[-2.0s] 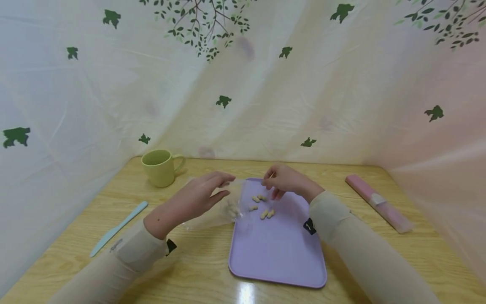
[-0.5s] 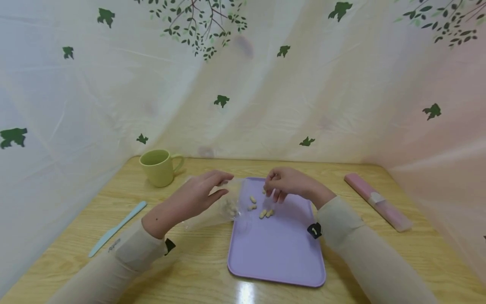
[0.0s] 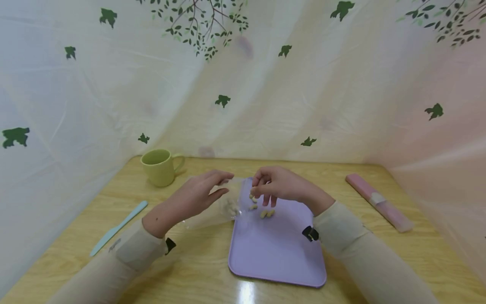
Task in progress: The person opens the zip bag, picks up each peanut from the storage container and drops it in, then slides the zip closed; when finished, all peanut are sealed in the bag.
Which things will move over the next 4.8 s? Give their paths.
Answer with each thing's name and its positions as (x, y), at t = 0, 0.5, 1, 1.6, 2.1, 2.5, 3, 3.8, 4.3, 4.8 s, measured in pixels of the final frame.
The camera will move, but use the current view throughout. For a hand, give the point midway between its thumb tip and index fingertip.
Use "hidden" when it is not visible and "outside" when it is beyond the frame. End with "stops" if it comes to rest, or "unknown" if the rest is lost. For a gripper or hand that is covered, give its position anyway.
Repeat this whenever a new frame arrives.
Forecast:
peanut in shell: (270, 214) (270, 214) (270, 214) (270, 214) (268, 215) (270, 214) (261, 202) hidden hidden hidden
right hand: (253, 191) (249, 188) (269, 196) (274, 214) (273, 216) (273, 215) (265, 206) (248, 198) (263, 192) (256, 198)

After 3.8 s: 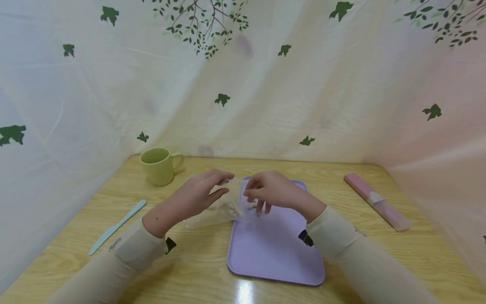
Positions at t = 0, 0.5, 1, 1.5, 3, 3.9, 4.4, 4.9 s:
right hand: (246, 196) (261, 190) (255, 196) (254, 199) (248, 197) (263, 197) (262, 211) (263, 215)

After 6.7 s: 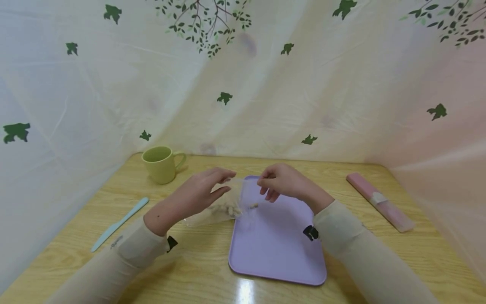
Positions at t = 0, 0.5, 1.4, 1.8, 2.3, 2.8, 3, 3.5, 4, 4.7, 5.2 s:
peanut in shell: (254, 205) (254, 205) (254, 206) (256, 203) (260, 196) (255, 195) (250, 194) hidden hidden hidden hidden
left hand: (233, 184) (233, 183) (230, 178) (230, 178) (230, 178) (232, 178) (232, 178) (231, 178) (226, 171) (228, 173) (229, 175)
right hand: (258, 186) (258, 197) (259, 207) (261, 205) (265, 199) (260, 198) (255, 197) (247, 196) (246, 216) (243, 204) (243, 200)

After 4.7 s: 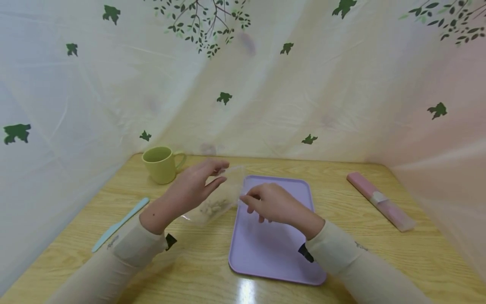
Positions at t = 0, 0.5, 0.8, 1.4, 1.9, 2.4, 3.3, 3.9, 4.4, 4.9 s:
clear plastic zip bag: (213, 196) (211, 197) (210, 193) (208, 193) (210, 192) (210, 190) (211, 197) (210, 203) (210, 212) (210, 213)
left hand: (228, 173) (229, 176) (224, 163) (219, 156) (204, 153) (189, 144) (203, 160) (214, 161) (216, 197) (217, 197)
right hand: (243, 204) (243, 200) (242, 197) (236, 197) (245, 185) (251, 177) (242, 186) (226, 210) (231, 200) (226, 200)

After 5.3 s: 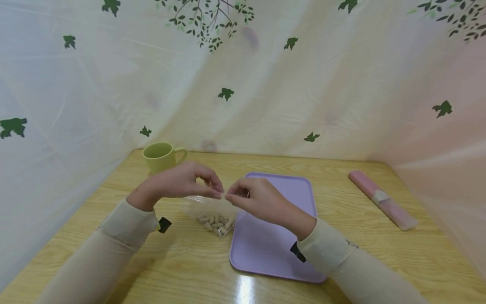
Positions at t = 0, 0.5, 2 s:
clear plastic zip bag: (212, 211) (212, 212) (192, 229)
left hand: (221, 196) (221, 197) (187, 188)

